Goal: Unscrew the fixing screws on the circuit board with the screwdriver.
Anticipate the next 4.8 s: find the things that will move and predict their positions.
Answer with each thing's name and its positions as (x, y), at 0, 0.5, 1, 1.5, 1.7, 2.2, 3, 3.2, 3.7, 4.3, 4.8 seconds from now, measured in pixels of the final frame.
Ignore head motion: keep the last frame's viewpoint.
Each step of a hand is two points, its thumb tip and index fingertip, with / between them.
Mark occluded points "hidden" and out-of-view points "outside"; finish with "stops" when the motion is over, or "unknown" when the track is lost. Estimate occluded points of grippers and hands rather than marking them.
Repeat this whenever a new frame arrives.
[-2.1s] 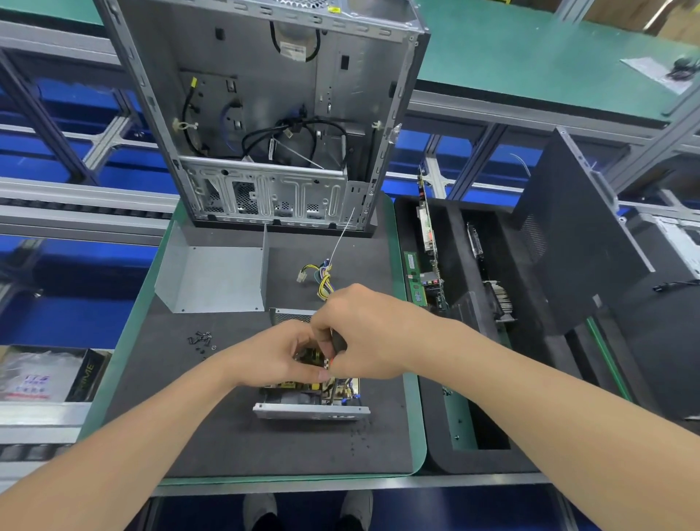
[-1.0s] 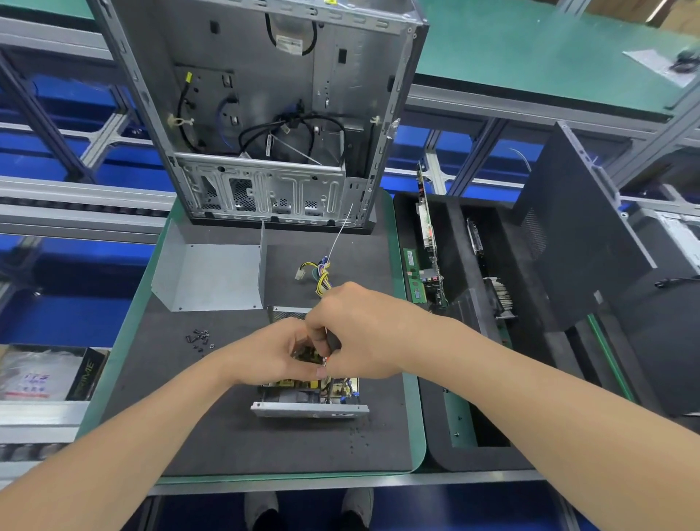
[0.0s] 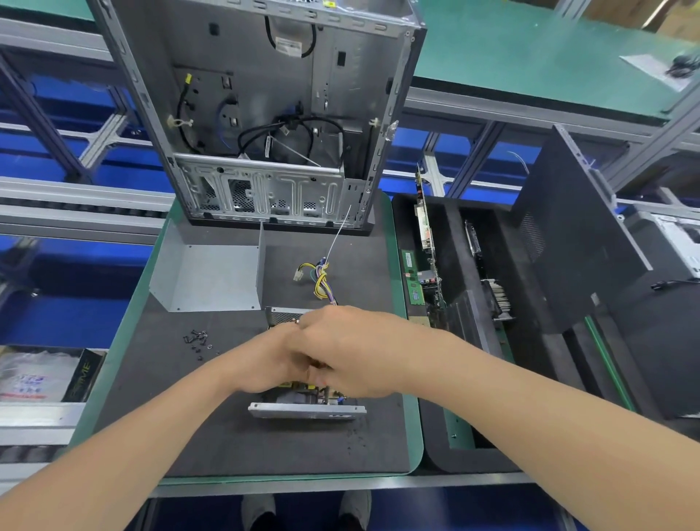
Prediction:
orange and black screwdriver: (322, 366) (326, 362) (329, 374) (321, 374) (323, 369) (328, 357) (324, 334) (282, 307) (273, 288) (274, 296) (277, 296)
left hand: (318, 380)/(336, 361) (333, 376)/(339, 373) (333, 377)/(344, 376) (318, 378)/(324, 378) (320, 379)/(329, 363) (334, 375)/(334, 373) (332, 368)/(338, 365) (312, 335)/(315, 328) (295, 311)/(299, 302) (298, 318)/(301, 310) (298, 318)/(302, 309)
right hand: (319, 360)/(304, 359) (325, 358)/(323, 355) (306, 337)/(328, 337) (300, 366)/(304, 351) (312, 340)/(320, 344) (333, 355)/(328, 358) (305, 345)/(312, 320) (315, 313)/(347, 320) (350, 378)/(347, 389) (365, 375)/(360, 384) (359, 369)/(359, 382)

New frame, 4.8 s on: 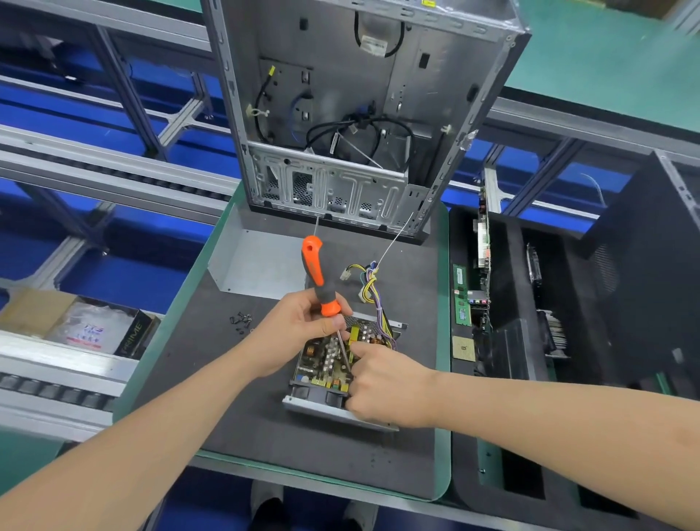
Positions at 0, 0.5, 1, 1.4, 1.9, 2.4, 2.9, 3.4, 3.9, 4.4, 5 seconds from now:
orange and black screwdriver: (326, 294) (327, 296) (328, 296) (330, 298) (380, 328) (380, 344) (377, 350) (374, 359) (380, 347) (377, 355) (388, 377)
left hand: (343, 320)/(349, 312) (344, 322)/(349, 313) (344, 323)/(349, 315) (347, 322)/(354, 315) (386, 359)/(387, 350) (376, 374)/(398, 355) (373, 375)/(364, 365) (365, 383)/(361, 374) (371, 379)/(374, 372) (367, 380)/(370, 373) (369, 388)/(385, 373)
right hand: (396, 382)/(395, 396) (391, 384)/(389, 400) (383, 382)/(385, 401) (376, 388)/(380, 401) (358, 297)/(368, 277) (364, 331)/(388, 330) (363, 345)/(382, 336) (365, 378)/(360, 358) (370, 371)/(374, 342) (374, 375)/(368, 351) (400, 360)/(385, 377)

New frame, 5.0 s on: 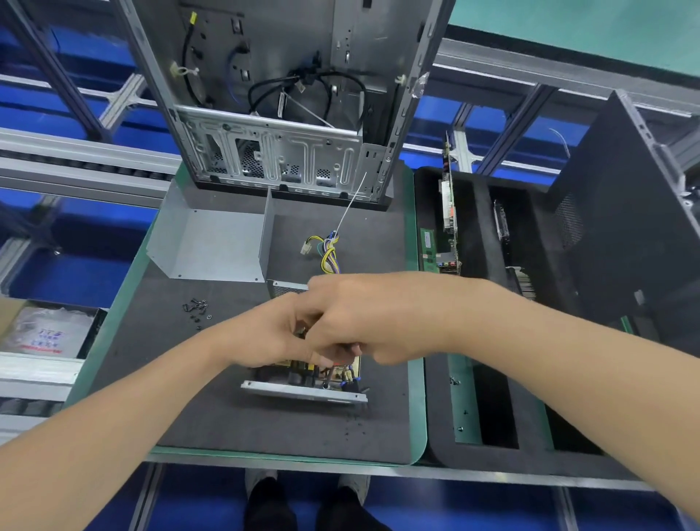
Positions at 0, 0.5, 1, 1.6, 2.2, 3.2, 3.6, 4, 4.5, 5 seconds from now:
orange and black screwdriver: (350, 349) (340, 347) (337, 355) (333, 348) (342, 321) (344, 326) (343, 324) (336, 306) (322, 293) (326, 295)
left hand: (332, 363)/(348, 345) (335, 372)/(341, 359) (342, 371)/(347, 356) (334, 367)/(340, 357) (339, 349)/(339, 340) (339, 350)/(339, 345) (336, 344)/(334, 340) (330, 333)/(342, 328) (330, 300)/(344, 298) (331, 302)/(345, 302)
right hand: (359, 330)/(344, 350) (318, 340)/(336, 332) (291, 307)/(341, 307) (324, 355)/(320, 341) (337, 339)/(334, 328) (334, 345)/(337, 335) (330, 340)/(334, 330) (323, 328)/(340, 291) (345, 389)/(369, 391) (351, 377)/(354, 367)

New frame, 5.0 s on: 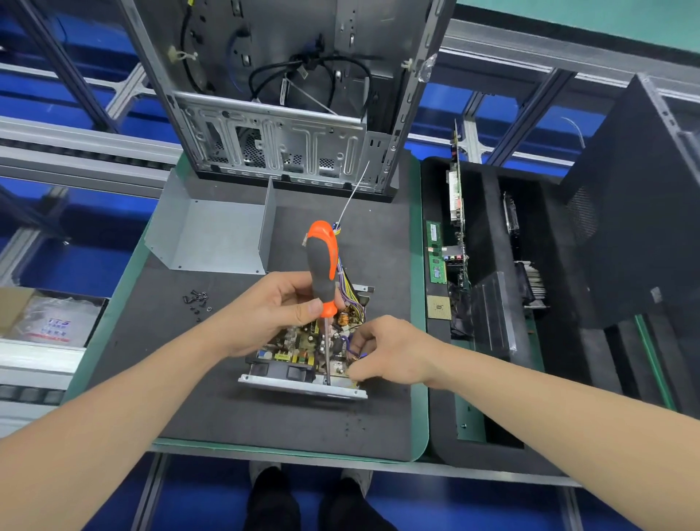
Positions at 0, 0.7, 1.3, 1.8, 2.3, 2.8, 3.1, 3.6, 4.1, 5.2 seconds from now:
orange and black screwdriver: (325, 289) (342, 302) (353, 317) (355, 318) (397, 273) (396, 221) (333, 203) (261, 202) (289, 224) (395, 306)
small screw: hidden hidden hidden hidden (348, 336) (325, 303) (279, 287) hidden hidden hidden
left hand: (329, 296)/(345, 296) (337, 318)/(350, 311) (337, 332)/(346, 324) (332, 325)/(347, 317) (333, 337)/(350, 324) (323, 317)/(327, 313) (278, 303)/(283, 300) (194, 314)/(198, 308) (205, 329)/(203, 311) (305, 276)/(313, 272)
right hand: (351, 373)/(355, 362) (359, 358)/(357, 327) (341, 318)/(345, 295) (346, 319)/(347, 296) (399, 255)/(398, 237) (405, 189)/(411, 170) (342, 167)/(345, 148) (275, 170)/(278, 158) (310, 204)/(318, 194) (381, 321)/(400, 298)

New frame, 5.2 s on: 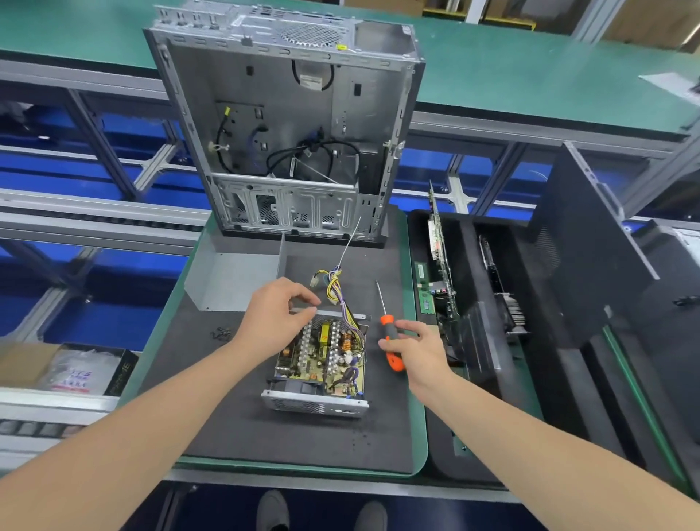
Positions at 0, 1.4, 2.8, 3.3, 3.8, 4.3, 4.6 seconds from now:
orange and black screwdriver: (389, 333) (407, 339) stops
power supply circuit board with wires: (323, 356) (323, 356) (332, 355) (321, 359) (316, 354) (337, 360) (345, 362)
left hand: (313, 309)/(319, 305) (301, 370)/(299, 363) (338, 358)/(316, 358) (293, 383)/(297, 379) (297, 388)/(289, 376) stops
right hand: (379, 346)/(394, 327) (341, 394)/(360, 390) (348, 355)/(349, 349) (328, 339)/(334, 327) (332, 348)/(327, 307) (356, 348)/(359, 328) (365, 350)/(370, 332)

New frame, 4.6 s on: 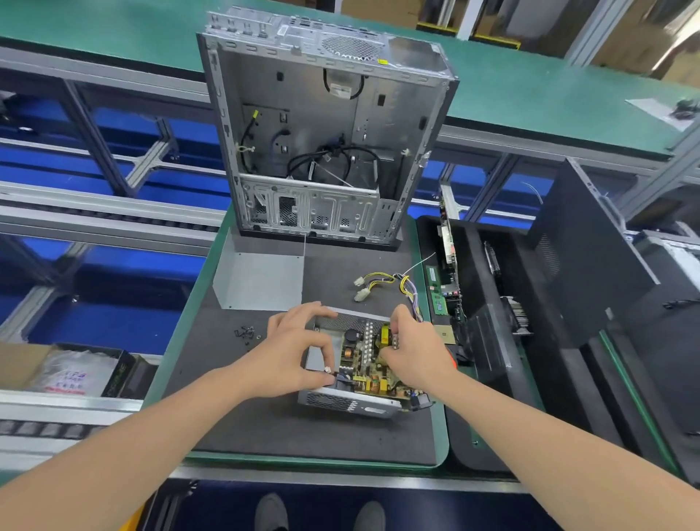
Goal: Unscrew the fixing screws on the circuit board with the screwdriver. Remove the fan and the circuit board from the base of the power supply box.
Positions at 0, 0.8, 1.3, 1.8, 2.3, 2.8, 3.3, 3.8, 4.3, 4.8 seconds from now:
black cooling fan: (337, 384) (337, 384) (350, 377) (354, 381) (353, 371) (295, 306) (267, 246) (270, 275) (276, 273) (263, 275)
left hand: (332, 382)/(329, 373) (340, 380)/(343, 365) (343, 368)/(355, 366) (350, 370)/(363, 369) (350, 352)/(367, 355) (292, 279)/(305, 273) (265, 249)/(275, 230) (264, 295)/(265, 267) (276, 275)/(284, 259) (340, 345)/(347, 324)

